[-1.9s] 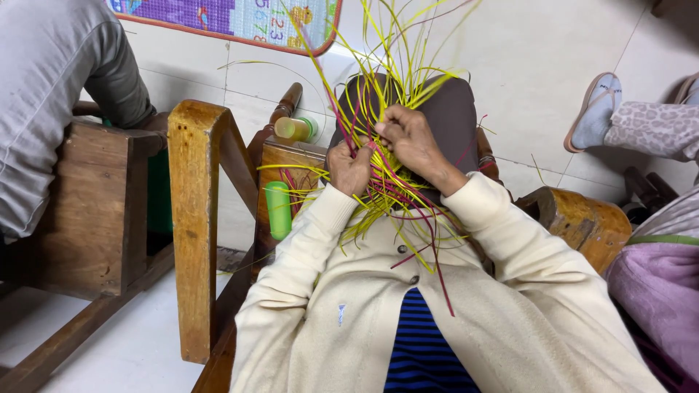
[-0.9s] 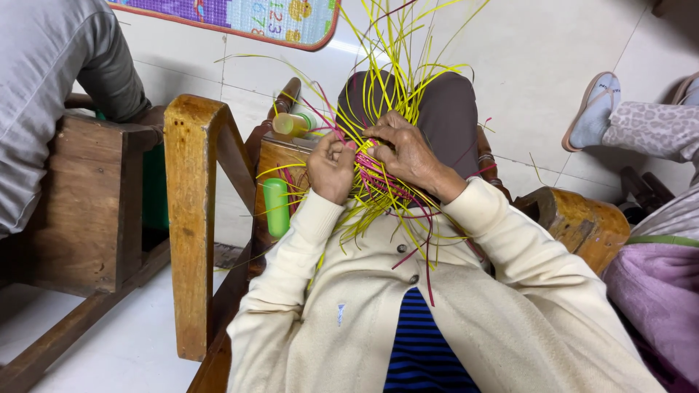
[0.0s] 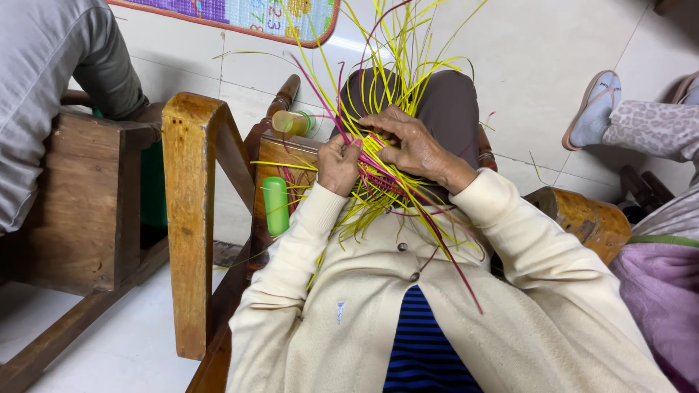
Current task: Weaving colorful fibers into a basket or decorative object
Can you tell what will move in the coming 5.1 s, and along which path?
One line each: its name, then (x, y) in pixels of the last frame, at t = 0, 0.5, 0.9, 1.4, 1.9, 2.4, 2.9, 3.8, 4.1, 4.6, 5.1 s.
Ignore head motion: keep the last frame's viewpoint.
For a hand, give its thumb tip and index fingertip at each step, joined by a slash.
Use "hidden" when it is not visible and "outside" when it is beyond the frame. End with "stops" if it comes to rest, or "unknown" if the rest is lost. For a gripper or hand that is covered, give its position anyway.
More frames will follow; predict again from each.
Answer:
left hand: (362, 141)/(368, 145) (360, 141)/(366, 145) (363, 143)/(362, 148) (359, 143)/(362, 147) (362, 141)/(359, 151) (351, 149)/(354, 148) (350, 159)/(357, 156) (362, 152)/(363, 156) (354, 152)/(361, 154) (360, 144)/(362, 143) (353, 142)/(361, 141)
right hand: (378, 152)/(362, 121) (383, 144)/(365, 117) (365, 124)/(362, 127) (368, 140)/(359, 130) (375, 145)/(371, 145) (377, 148)/(374, 137) (356, 150)/(356, 142) (356, 145)/(360, 144) (362, 141)/(357, 139) (357, 131)/(355, 138) (373, 145)/(365, 146)

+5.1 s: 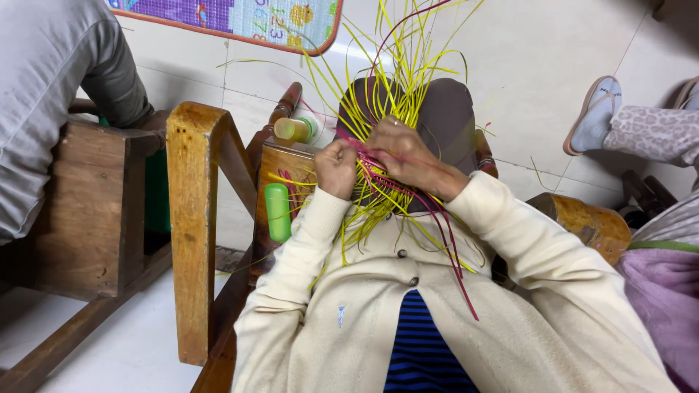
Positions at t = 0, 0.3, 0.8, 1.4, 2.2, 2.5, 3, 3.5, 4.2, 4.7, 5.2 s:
yellow and pink woven fiber basket: (376, 166) (378, 166) (381, 164) (385, 166) (380, 164) (379, 159) (386, 145) (381, 150) (366, 151) (372, 156) (379, 157)
left hand: (353, 148)/(361, 146) (362, 151)/(367, 146) (366, 151)/(369, 146) (362, 149)/(365, 150) (363, 145)/(365, 144) (360, 136)/(365, 141) (384, 127)/(374, 130) (367, 131)/(367, 126) (341, 147)/(348, 144) (348, 150)/(351, 149) (315, 165)/(307, 153)
right hand: (372, 150)/(364, 151) (374, 155)/(370, 158) (376, 145)/(373, 147) (358, 130)/(349, 137) (374, 140)/(366, 143) (369, 130)/(390, 135) (375, 171)/(385, 164) (370, 162)/(380, 154) (362, 166)/(375, 163) (360, 143)/(355, 138) (364, 145)/(356, 137)

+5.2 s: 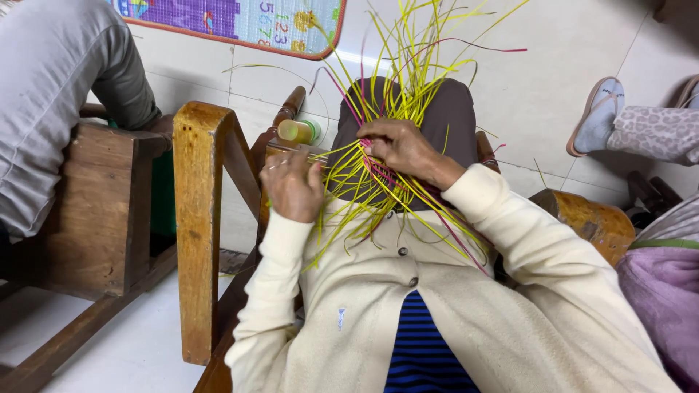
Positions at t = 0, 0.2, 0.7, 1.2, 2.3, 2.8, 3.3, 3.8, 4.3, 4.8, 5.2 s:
yellow and pink woven fiber basket: (380, 156) (384, 149) (381, 142) (377, 142) (380, 148) (379, 146) (381, 151) (380, 150) stops
left hand: (317, 165)/(309, 153) (363, 135)/(360, 130) (363, 117)/(361, 134) (377, 134)/(367, 147) (376, 149)/(379, 151) (381, 150)/(382, 148) (369, 131)/(352, 159) (388, 139)/(375, 155) (383, 152)/(373, 139) (365, 133)/(369, 137) (367, 127)/(369, 131)
right hand: (364, 144)/(357, 137) (388, 143)/(395, 134) (382, 150)/(393, 147) (388, 139)/(397, 149) (374, 121)/(375, 121) (377, 91)/(383, 97) (400, 173)/(391, 174) (386, 161)/(388, 148) (379, 166)/(390, 161) (381, 168)/(390, 164) (384, 169)/(389, 164)

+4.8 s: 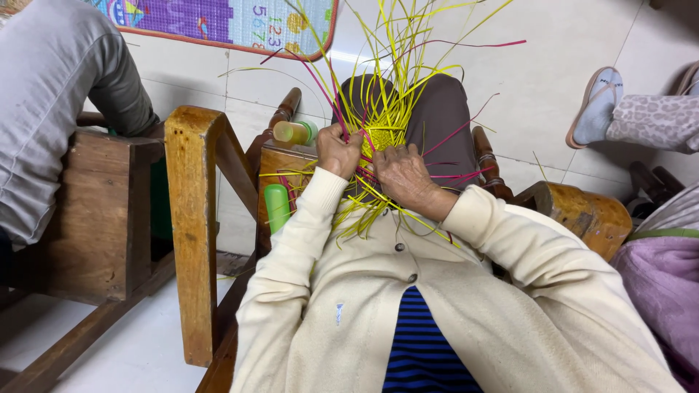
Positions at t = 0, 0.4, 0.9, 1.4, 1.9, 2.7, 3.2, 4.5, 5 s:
left hand: (357, 131)/(361, 135) (358, 125)/(360, 129) (348, 119)/(349, 120) (351, 141)/(347, 140) (361, 191)/(362, 188) (356, 171)/(352, 169) (353, 175)/(351, 175) (350, 185)/(351, 186) (378, 117)/(327, 90)
right hand: (374, 165)/(383, 161) (377, 167)/(382, 161) (371, 163)/(380, 163) (373, 161)/(380, 163) (373, 171)/(377, 150) (373, 157)/(370, 137) (362, 158)/(365, 155) (374, 165)/(392, 164) (372, 186)/(384, 169)

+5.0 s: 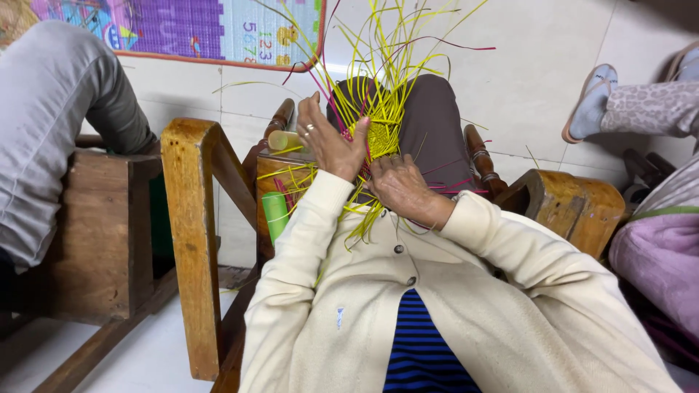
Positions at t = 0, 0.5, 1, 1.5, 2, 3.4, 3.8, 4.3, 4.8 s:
yellow and pink woven fiber basket: (374, 141) (380, 144) (367, 144) (362, 142) (361, 143) (361, 145) stops
left hand: (365, 115)/(315, 92) (388, 126)/(326, 99) (380, 154)/(323, 119) (373, 157)/(326, 122) (371, 158)/(327, 122) (335, 142)/(342, 139) (338, 144)/(345, 140) stops
right hand: (365, 184)/(376, 167) (397, 195)/(394, 171) (376, 150)/(366, 127) (372, 149)/(360, 130) (369, 151)/(356, 133) (366, 157)/(355, 144) (377, 144)/(357, 143) (355, 158)/(356, 148) (346, 134)/(346, 140)

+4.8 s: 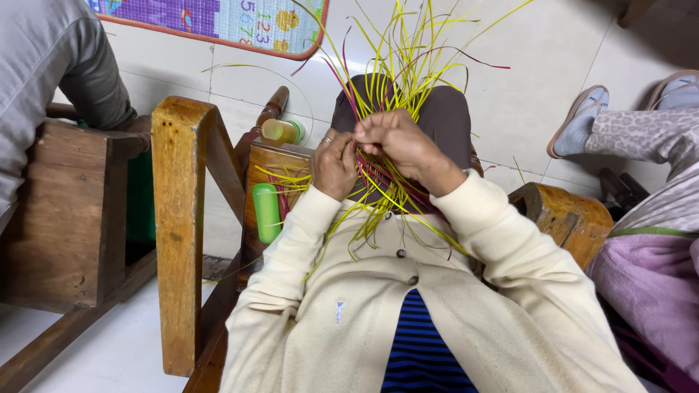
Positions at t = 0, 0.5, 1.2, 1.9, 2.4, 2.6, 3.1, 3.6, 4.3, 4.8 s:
yellow and pink woven fiber basket: (369, 151) (366, 146) (368, 145) (383, 142) (381, 144) (392, 148) (435, 173) (424, 172) (411, 155) (395, 155)
left hand: (349, 144)/(357, 140) (346, 146)/(354, 148) (349, 139)/(354, 142) (368, 129)/(367, 137) (363, 129)/(366, 131) (366, 132)/(365, 134) (409, 151)/(401, 164) (402, 144)/(397, 144) (390, 140)/(384, 137) (361, 134)/(331, 108)
right hand: (358, 133)/(358, 139) (365, 168)/(370, 158) (364, 170)/(368, 162) (367, 170)/(371, 164) (367, 177)/(370, 168) (388, 194)/(390, 184) (662, 362)/(677, 363) outside outside (493, 217)/(486, 216)

